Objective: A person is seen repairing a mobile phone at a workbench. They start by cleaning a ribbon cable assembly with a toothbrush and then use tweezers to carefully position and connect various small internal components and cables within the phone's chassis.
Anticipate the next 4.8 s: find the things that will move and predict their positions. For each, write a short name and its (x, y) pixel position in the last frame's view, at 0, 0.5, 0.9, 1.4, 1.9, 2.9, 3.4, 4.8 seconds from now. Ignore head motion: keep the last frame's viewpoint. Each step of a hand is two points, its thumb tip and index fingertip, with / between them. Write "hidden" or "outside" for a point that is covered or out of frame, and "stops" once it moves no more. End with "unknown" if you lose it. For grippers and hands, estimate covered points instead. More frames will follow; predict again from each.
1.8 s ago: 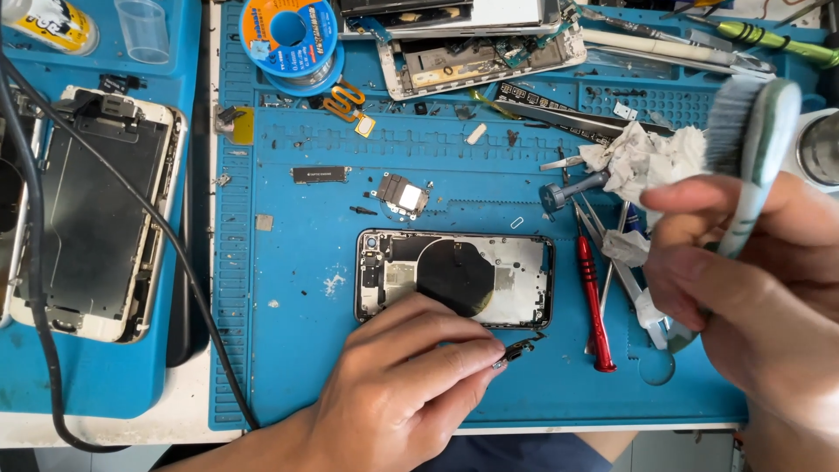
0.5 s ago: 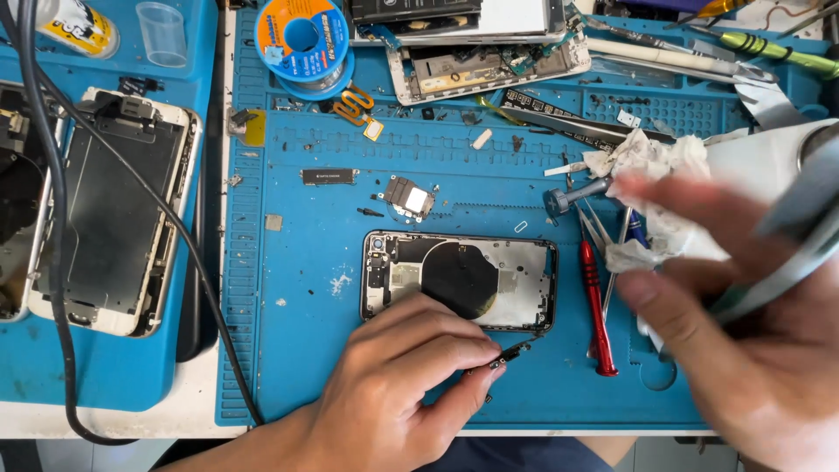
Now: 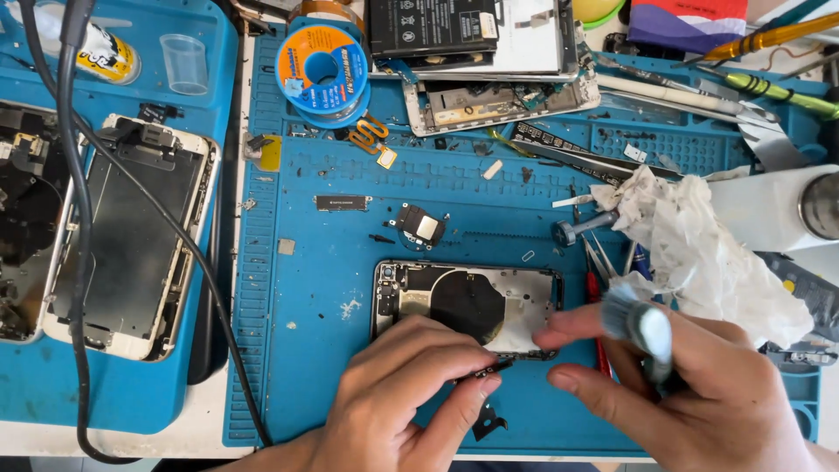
pale green toothbrush: (654, 349) (632, 333) (609, 310) (614, 312) (634, 290) (656, 290) (657, 299) (638, 310)
black ribbon cable assembly: (486, 385) (482, 399) (490, 405) (484, 366) (487, 338) (515, 328) (517, 360) (531, 369)
left hand: (495, 372)/(495, 359) (486, 378)/(494, 375) (481, 374)/(485, 395) (427, 403)/(423, 434) (495, 305)/(500, 245) (520, 345)/(519, 349) (522, 360)/(513, 363) (533, 415)/(528, 360)
right hand: (556, 376)/(552, 332) (552, 373)/(542, 319) (559, 362)/(535, 315) (571, 349)/(541, 311) (579, 327)/(558, 297) (589, 324)/(574, 296) (571, 339)/(579, 313) (575, 360)/(565, 344)

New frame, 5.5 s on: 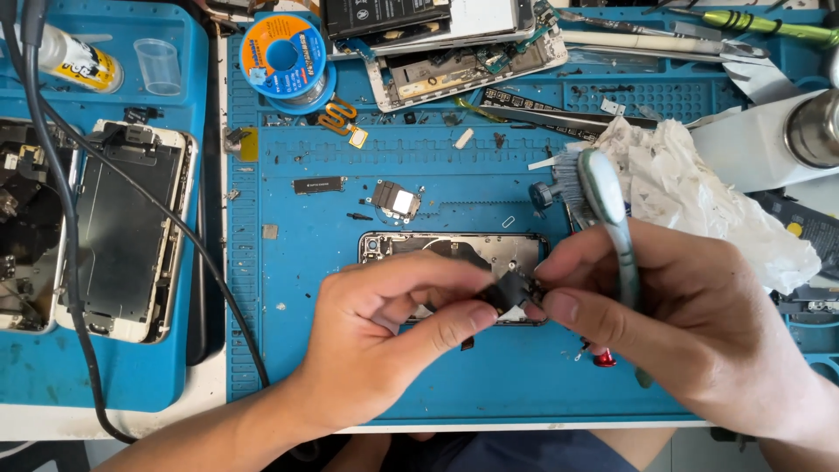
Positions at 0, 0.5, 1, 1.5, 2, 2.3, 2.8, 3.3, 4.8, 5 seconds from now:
pale green toothbrush: (621, 249) (634, 250) (635, 239) (635, 249) (612, 284) (605, 321) (583, 335) (594, 319) (613, 250) (613, 253)
black ribbon cable assembly: (506, 294) (494, 310) (480, 284) (475, 312) (485, 358) (487, 364) (491, 372) (502, 380) (498, 339) (492, 337)
left hand: (491, 323)/(487, 280) (488, 338)/(506, 278) (474, 312)/(489, 306) (441, 302)/(478, 271) (474, 318)/(497, 314) (465, 325)/(497, 330) (471, 324)/(497, 329) (482, 327)/(497, 332) (458, 334)/(484, 307) (477, 352)/(478, 321)
right hand: (558, 301)/(548, 281) (565, 306)/(555, 282) (574, 289)/(554, 264) (577, 298)/(557, 273) (563, 340)/(537, 317) (548, 351)/(537, 331) (534, 351)/(569, 322) (535, 359)/(542, 324) (553, 328)/(545, 306) (552, 329)/(547, 309)

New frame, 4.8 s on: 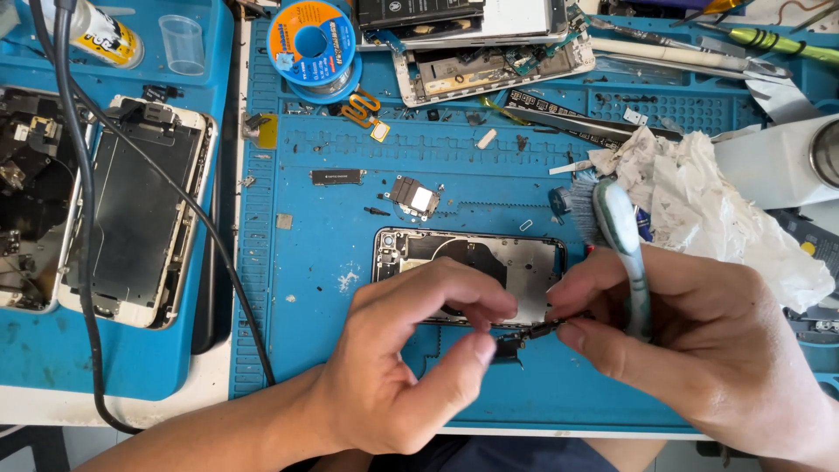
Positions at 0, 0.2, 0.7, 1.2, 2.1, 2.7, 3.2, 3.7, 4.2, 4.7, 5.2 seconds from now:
pale green toothbrush: (632, 260) (632, 263) (638, 281) (623, 286) (617, 264) (597, 275) (608, 284) (611, 291) (606, 296) (603, 301) (607, 274)
black ribbon cable assembly: (511, 344) (510, 340) (521, 340) (521, 335) (512, 335) (515, 332) (487, 330) (496, 333) (492, 328) stops
left hand: (484, 336)/(508, 309) (501, 355)/(502, 324) (496, 345)/(492, 346) (498, 341)/(489, 341) (519, 355)/(518, 308) (508, 331)/(520, 312) (526, 356)/(523, 304) (529, 368)/(530, 318) (527, 359)/(522, 310) (532, 356)/(528, 319) (528, 352)/(523, 315)
right hand: (568, 335)/(560, 312) (566, 336)/(561, 316) (560, 341)/(559, 324) (563, 338)/(554, 320) (582, 320)/(573, 334) (561, 339)/(542, 335) (556, 360)/(550, 346) (557, 362)/(556, 356) (549, 362)/(547, 345) (554, 355)/(554, 352) (555, 353)/(558, 340)

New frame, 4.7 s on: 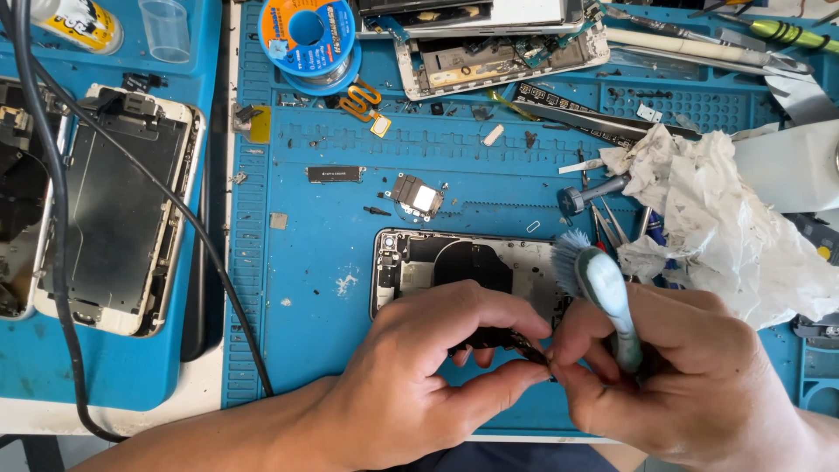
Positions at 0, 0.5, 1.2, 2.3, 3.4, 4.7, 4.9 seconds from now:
pale green toothbrush: (616, 309) (620, 280) (628, 290) (616, 319) (635, 337) (626, 314) (625, 314)
black ribbon cable assembly: (505, 340) (500, 335) (506, 342) (522, 349) hidden hidden hidden
left hand: (544, 369)/(542, 331) (541, 366)/(537, 327) (538, 370)/(537, 343) (528, 353)/(512, 365) (544, 366)/(542, 366) (539, 374)/(533, 365) (541, 375)/(533, 364)
right hand: (563, 363)/(564, 362) (564, 361)/(567, 348) (567, 361)/(563, 351) (547, 375)/(554, 335) (553, 369)/(565, 365) (557, 375)/(561, 369) (555, 377)/(560, 365)

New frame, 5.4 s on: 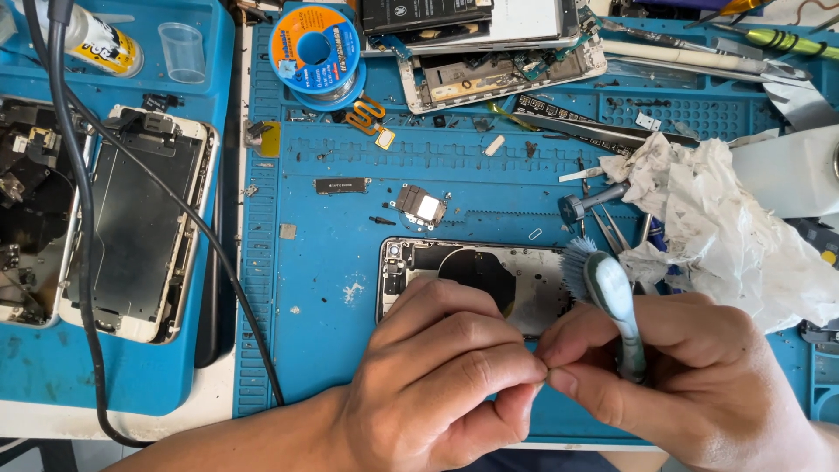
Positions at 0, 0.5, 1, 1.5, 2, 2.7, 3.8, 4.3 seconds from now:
pale green toothbrush: (624, 319) (624, 314) (623, 316) (632, 330) (631, 333) (623, 333) (620, 320) (716, 204)
left hand: (537, 375)/(534, 367) (533, 370)/(531, 363) (532, 369)/(523, 365) (536, 366)/(527, 362) (532, 366)/(527, 359) (533, 372)/(531, 372) (539, 370)/(535, 370) (522, 362)/(515, 353)
right hand: (555, 378)/(558, 371) (556, 376)/(558, 369) (554, 374)/(554, 363) (556, 377)/(563, 359) (553, 377)/(564, 359) (553, 380)/(555, 370) (556, 386)/(565, 375) (693, 241)/(652, 167)

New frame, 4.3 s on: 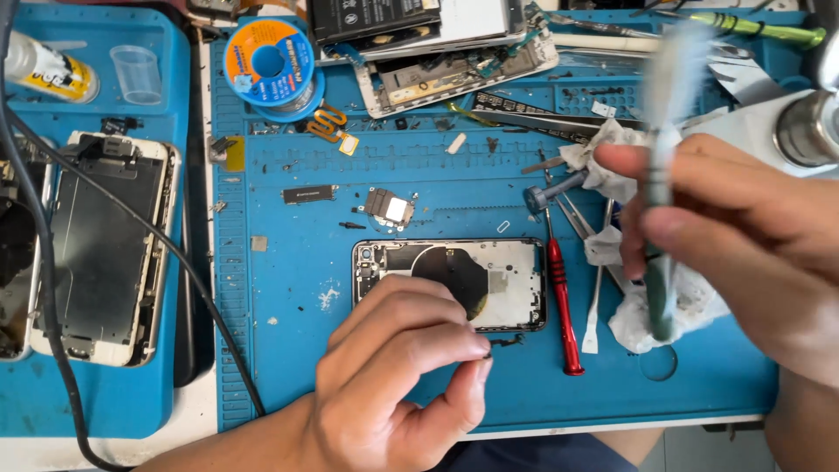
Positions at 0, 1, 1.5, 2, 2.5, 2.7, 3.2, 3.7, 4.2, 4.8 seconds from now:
pale green toothbrush: (659, 184) (641, 194) stops
black ribbon cable assembly: (498, 342) (494, 339) (484, 345) (480, 344) (481, 345) (476, 345) (476, 343) (486, 348) (478, 351) (477, 351)
metal tweezers: (594, 244) (672, 282) (648, 237) (672, 237) (724, 237) (731, 239) (585, 370) (598, 320) (648, 299) (653, 307)
metal spudger with flat blade: (599, 275) (651, 257) (623, 157) (629, 193) (556, 181) (503, 193) stops
right hand: (649, 221)/(605, 153) (637, 211)/(627, 219) (647, 231)/(618, 176) (674, 333)/(623, 169) (680, 282)/(626, 170) (728, 258)/(630, 198) (586, 374)/(514, 356) (593, 334)/(547, 314) (581, 376)/(538, 333) (600, 383)/(540, 334)

